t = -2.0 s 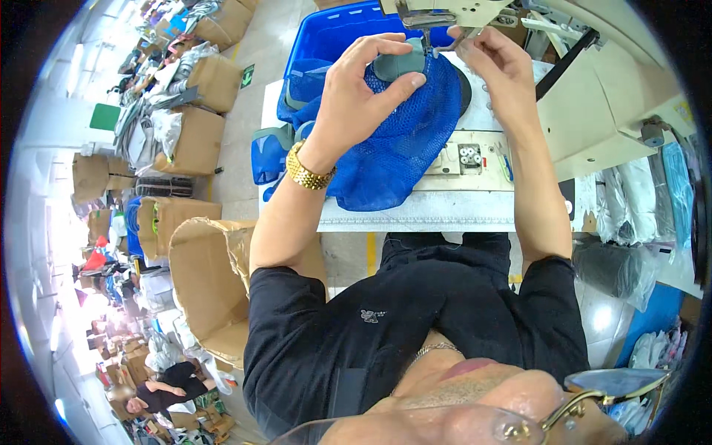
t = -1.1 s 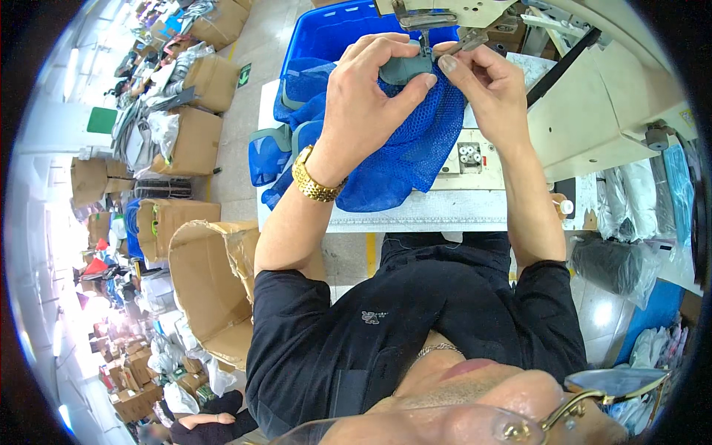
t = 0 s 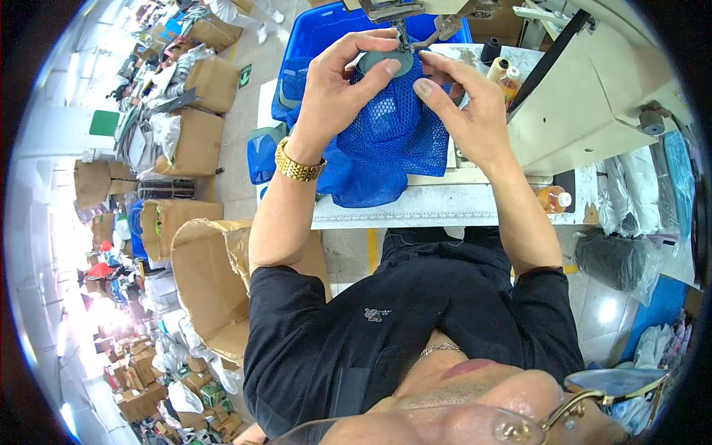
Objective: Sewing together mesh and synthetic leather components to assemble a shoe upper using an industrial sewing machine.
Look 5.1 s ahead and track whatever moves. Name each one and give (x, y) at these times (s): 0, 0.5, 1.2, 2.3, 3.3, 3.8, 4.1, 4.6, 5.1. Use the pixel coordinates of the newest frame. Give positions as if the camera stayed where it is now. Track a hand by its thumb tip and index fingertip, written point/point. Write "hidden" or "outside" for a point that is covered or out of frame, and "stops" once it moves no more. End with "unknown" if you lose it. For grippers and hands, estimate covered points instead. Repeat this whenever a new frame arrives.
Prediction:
blue mesh shoe upper with grey-green trim: (395, 109) (393, 111) (393, 108) (393, 102) (411, 105) (415, 100) (415, 97) (416, 93) (421, 90)
left hand: (395, 66)/(393, 47) (397, 71)/(397, 47) (393, 62)/(394, 42) (395, 62)/(382, 47) (402, 62)/(384, 55) (394, 63)/(384, 60) (393, 57)/(384, 53) (393, 50)/(385, 47) (398, 55)/(385, 50)
right hand: (420, 91)/(422, 59) (421, 79)/(427, 69) (423, 71)/(427, 65) (425, 56)/(430, 55) (430, 74)/(428, 47) (429, 78)/(424, 50) (433, 71)/(423, 45) (436, 61)/(426, 46) (438, 57)/(425, 40)

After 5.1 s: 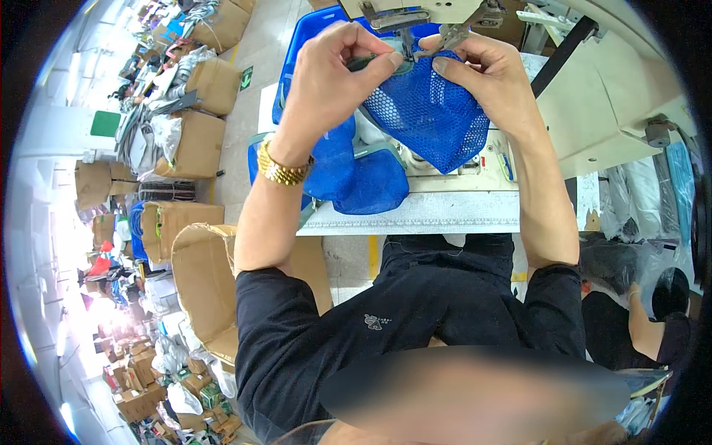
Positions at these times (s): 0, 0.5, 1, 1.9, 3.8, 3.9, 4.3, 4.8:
blue mesh shoe upper with grey-green trim: (419, 100) (421, 93) (425, 91) (422, 85) (381, 106) (381, 106) (369, 121) (395, 123)
left hand: (396, 62)/(383, 56) (395, 63)/(378, 59) (397, 63)/(379, 56) (398, 62)/(378, 68) (282, 56)/(277, 40) (306, 88)/(301, 64) (362, 137)/(360, 122) (400, 89)/(395, 59)
right hand: (437, 63)/(424, 45) (443, 56)/(420, 39) (468, 54)/(448, 41) (484, 59)/(482, 29) unknown

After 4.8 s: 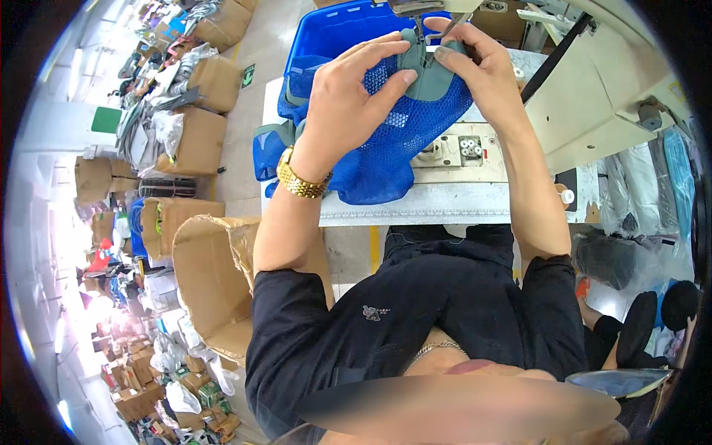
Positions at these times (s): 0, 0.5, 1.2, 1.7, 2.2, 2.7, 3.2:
blue mesh shoe upper with grey-green trim: (412, 100) (424, 100) (423, 90) (420, 92) (429, 86) stops
left hand: (412, 76)/(407, 49) (426, 81)/(411, 49) (432, 82)/(418, 53) (421, 75)/(413, 49) (434, 89)/(413, 49) (454, 104)/(415, 47) (452, 99)/(415, 43)
right hand: (442, 53)/(438, 41) (448, 40)/(437, 34) (451, 45)/(440, 39) (449, 46)/(437, 37) (450, 49)/(438, 38) (454, 51)/(441, 42) (458, 59)/(446, 50)

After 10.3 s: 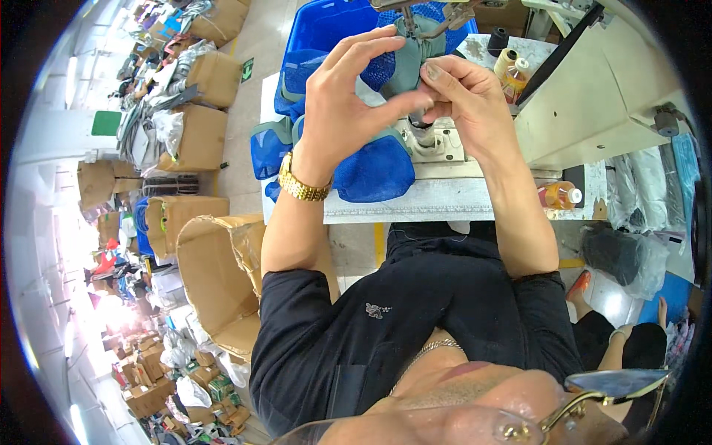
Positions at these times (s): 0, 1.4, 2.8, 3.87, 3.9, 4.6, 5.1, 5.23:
left hand: (415, 83)/(401, 44) (391, 74)/(390, 43) (389, 71)/(388, 48) (401, 72)/(405, 50) (401, 73)/(405, 50) (409, 107)/(397, 82) (394, 85)/(389, 80) (393, 86)/(389, 80)
right hand: (431, 68)/(415, 70) (424, 73)/(415, 87) (411, 100)/(413, 93) (413, 103)/(408, 95) (414, 103)/(409, 95) (418, 101)/(413, 104) (411, 104)/(417, 110) (411, 104)/(416, 110)

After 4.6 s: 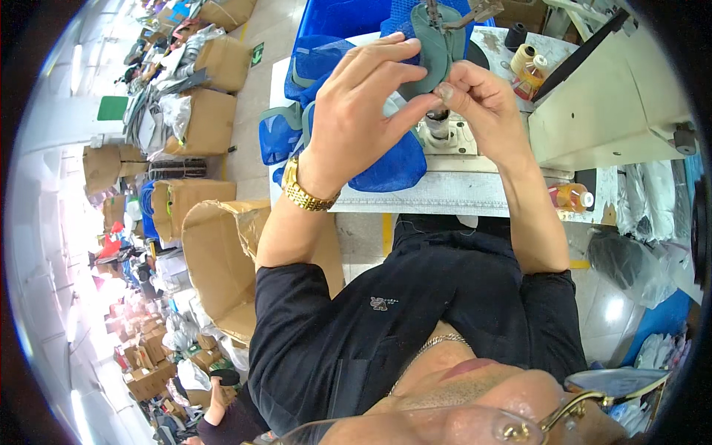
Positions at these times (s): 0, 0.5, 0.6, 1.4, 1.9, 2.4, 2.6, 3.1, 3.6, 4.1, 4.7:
left hand: (428, 98)/(417, 71) (413, 74)/(408, 68) (412, 75)/(408, 68) (417, 87)/(414, 68) (436, 79)/(420, 61) (421, 58)/(413, 52) (422, 59)/(414, 52) (423, 57)/(412, 51) (418, 65)/(423, 48) (424, 69)/(424, 46) (426, 59)/(419, 37)
right hand: (436, 92)/(431, 95) (429, 94)/(435, 101) (430, 95)/(434, 101) (447, 74)/(428, 71) (450, 71)/(436, 62) (439, 77)/(429, 63) (442, 76)/(434, 63) (440, 78)/(438, 65) (436, 76)/(430, 60) (433, 86)/(429, 64) (436, 76)/(430, 59)

